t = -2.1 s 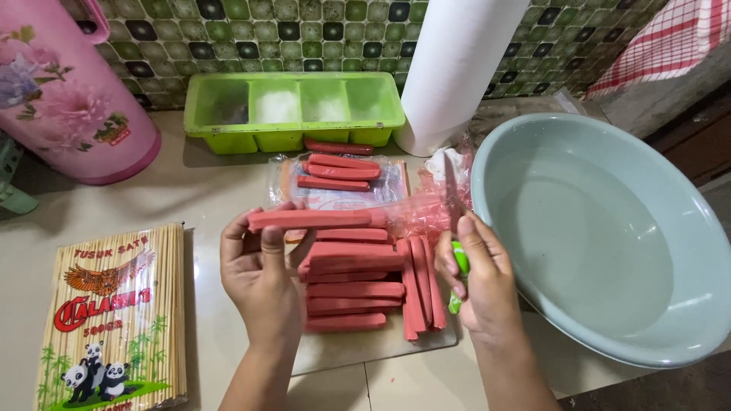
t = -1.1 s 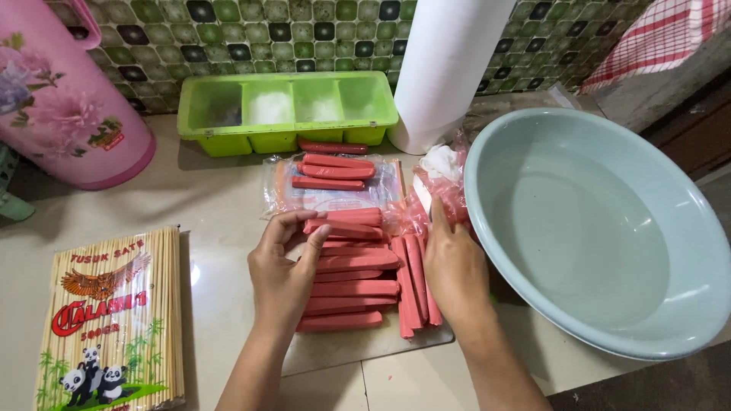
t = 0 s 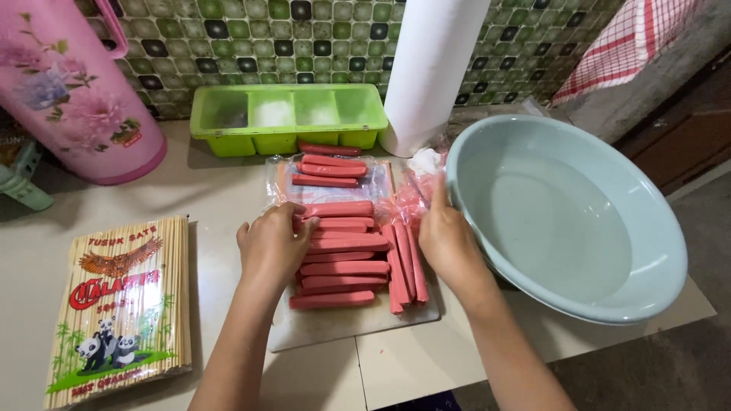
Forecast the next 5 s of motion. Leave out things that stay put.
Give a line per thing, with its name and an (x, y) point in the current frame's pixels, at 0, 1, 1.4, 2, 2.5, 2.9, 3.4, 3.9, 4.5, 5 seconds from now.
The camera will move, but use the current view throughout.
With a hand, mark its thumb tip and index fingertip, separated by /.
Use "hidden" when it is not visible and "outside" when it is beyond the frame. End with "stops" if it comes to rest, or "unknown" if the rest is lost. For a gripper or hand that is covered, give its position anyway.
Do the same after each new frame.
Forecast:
small knife with green handle: (420, 194) (406, 205) (401, 209) (419, 206) (436, 203) (428, 187) (411, 189) (371, 208) (366, 208) (358, 209)
red sausage: (331, 170) (331, 170) (331, 170) (331, 170) (331, 170) (332, 169) (328, 161) (325, 199) (319, 202) (313, 197)
light blue plastic basin: (565, 217) (601, 202) stops
heap of pink plastic casings with white tissue: (416, 190) (416, 190) (428, 182) (450, 184) stops
left hand: (311, 222)/(303, 214) (338, 216)/(336, 209) (342, 212)/(337, 203) (338, 209)/(334, 200) (302, 175)/(302, 171) (306, 183)/(307, 165) (310, 165)/(306, 155) (330, 205)/(327, 188) (327, 208)/(314, 200) (323, 201)/(308, 199)
right hand: (434, 218)/(441, 179) (481, 227)/(486, 204) (424, 226)/(417, 219) (462, 213)/(469, 204) (440, 216)/(445, 209) (430, 208)/(428, 185) (413, 202)/(408, 179) (390, 219)/(370, 203) (385, 219)/(365, 202) (375, 223)/(358, 203)

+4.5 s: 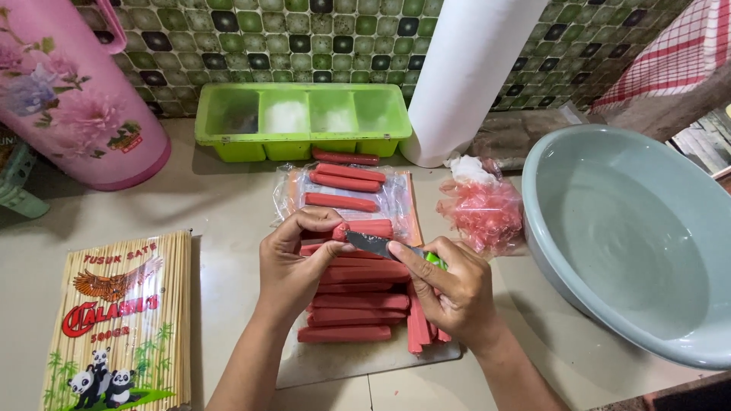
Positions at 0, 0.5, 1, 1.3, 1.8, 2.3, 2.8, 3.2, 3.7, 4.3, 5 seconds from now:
small knife with green handle: (394, 249) (385, 249) (406, 252) (392, 270) (413, 229) (455, 217) (488, 208) (483, 201) (408, 254) (410, 249) (428, 223)
red sausage: (339, 234) (334, 231) (366, 250) (367, 252) (376, 259) (364, 240) (360, 239) (357, 238) (352, 238) (354, 243) (372, 258)
left hand: (348, 243)/(335, 234) (345, 237)/(328, 235) (376, 250)/(361, 251) (370, 254)/(367, 253) (384, 263)/(384, 249) (365, 244)/(371, 233) (361, 242)/(366, 230) (351, 238)/(366, 222) (354, 242)/(362, 227) (359, 244)/(368, 229) (377, 259)/(392, 241)
right hand: (415, 262)/(395, 244) (403, 265)/(386, 244) (415, 265)/(401, 237) (400, 283)/(389, 250) (430, 252)/(414, 232) (442, 233)/(431, 208) (485, 221)/(498, 211) (486, 221)/(495, 208) (422, 266)/(411, 234) (424, 261)/(416, 231) (439, 245)/(424, 217)

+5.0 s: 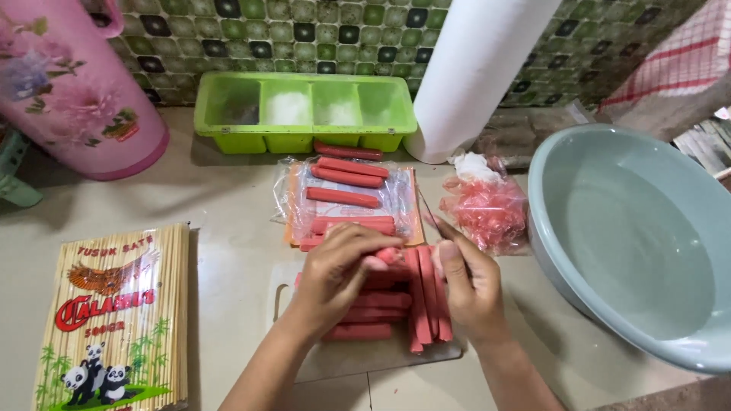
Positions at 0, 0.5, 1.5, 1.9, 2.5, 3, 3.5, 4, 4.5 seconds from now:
small knife with green handle: (434, 223) (410, 259) (413, 231) (460, 227) (493, 219) (485, 210) (497, 207) (496, 202) (398, 254)
red sausage: (377, 258) (377, 258) (358, 248) (338, 214) (306, 202) (309, 204) (319, 209) (327, 212) (340, 226)
clear pinkish sausage casing: hidden hidden (392, 236) (420, 211) (491, 179) hidden hidden hidden hidden
left hand: (383, 259)/(398, 241) (380, 259)/(382, 245) (369, 251)/(367, 235) (307, 215)/(308, 197) (263, 203)/(267, 186) (264, 203)/(271, 185) (277, 203)/(283, 185) (289, 206)/(292, 183) (342, 228)/(348, 214)
right hand: (446, 246)/(430, 216) (425, 272)/(401, 245) (427, 253)/(407, 227) (467, 230)/(462, 206) (504, 217)/(503, 193) (477, 229)/(512, 204) (494, 225)/(535, 198) (487, 222)/(518, 197) (417, 270)/(403, 241)

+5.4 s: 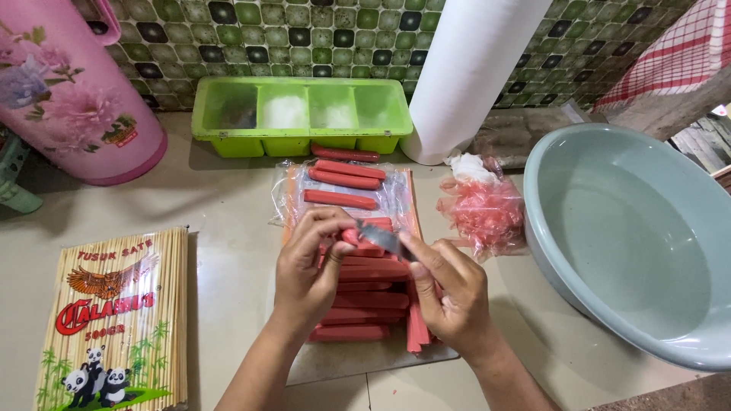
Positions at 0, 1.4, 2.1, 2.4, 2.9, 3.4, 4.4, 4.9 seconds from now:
small knife with green handle: (395, 245) (392, 248) (391, 249) (419, 236) (404, 255) (398, 242) (509, 216) (491, 208)
red sausage: (347, 237) (347, 235) (345, 237) (382, 262) (378, 249) (380, 248) (303, 203) (312, 208)
clear pinkish sausage casing: hidden hidden hidden hidden hidden (392, 245) (503, 170) hidden
left hand: (350, 242)/(356, 224) (333, 239)/(351, 220) (355, 242)/(352, 222) (383, 261)/(394, 249) (370, 253)/(381, 236) (382, 254)/(382, 235) (267, 209)/(261, 196) (276, 209)/(271, 194)
right hand: (415, 264)/(404, 235) (413, 267)/(400, 238) (410, 268)/(399, 240) (428, 260)/(424, 228) (416, 268)/(394, 230) (416, 265)/(396, 234) (515, 207)/(522, 181) (490, 226)/(512, 210)

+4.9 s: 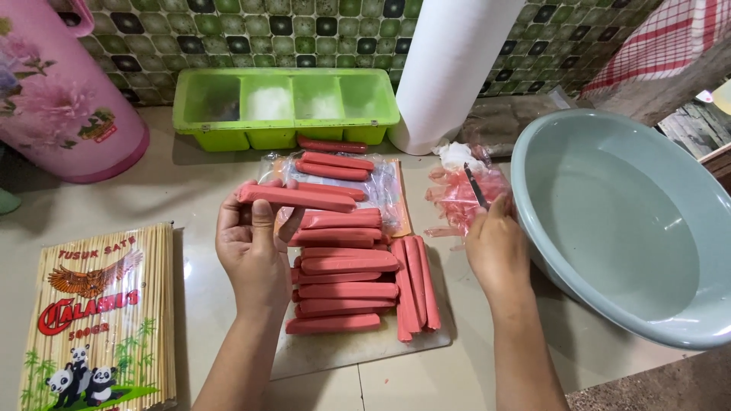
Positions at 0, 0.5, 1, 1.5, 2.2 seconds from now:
small knife with green handle: (480, 196) (440, 217) (382, 238) stops
red sausage: (297, 199) (314, 208) (332, 221) (336, 226) (341, 230)
left hand: (260, 200)/(255, 186) (289, 208)/(286, 183) (331, 225)/(341, 203) (334, 228)/(348, 209) (333, 230)/(351, 216)
right hand: (479, 214)/(501, 197) (438, 229)/(442, 188) (405, 257)/(383, 230) (405, 256)/(382, 230) (409, 255)/(391, 228)

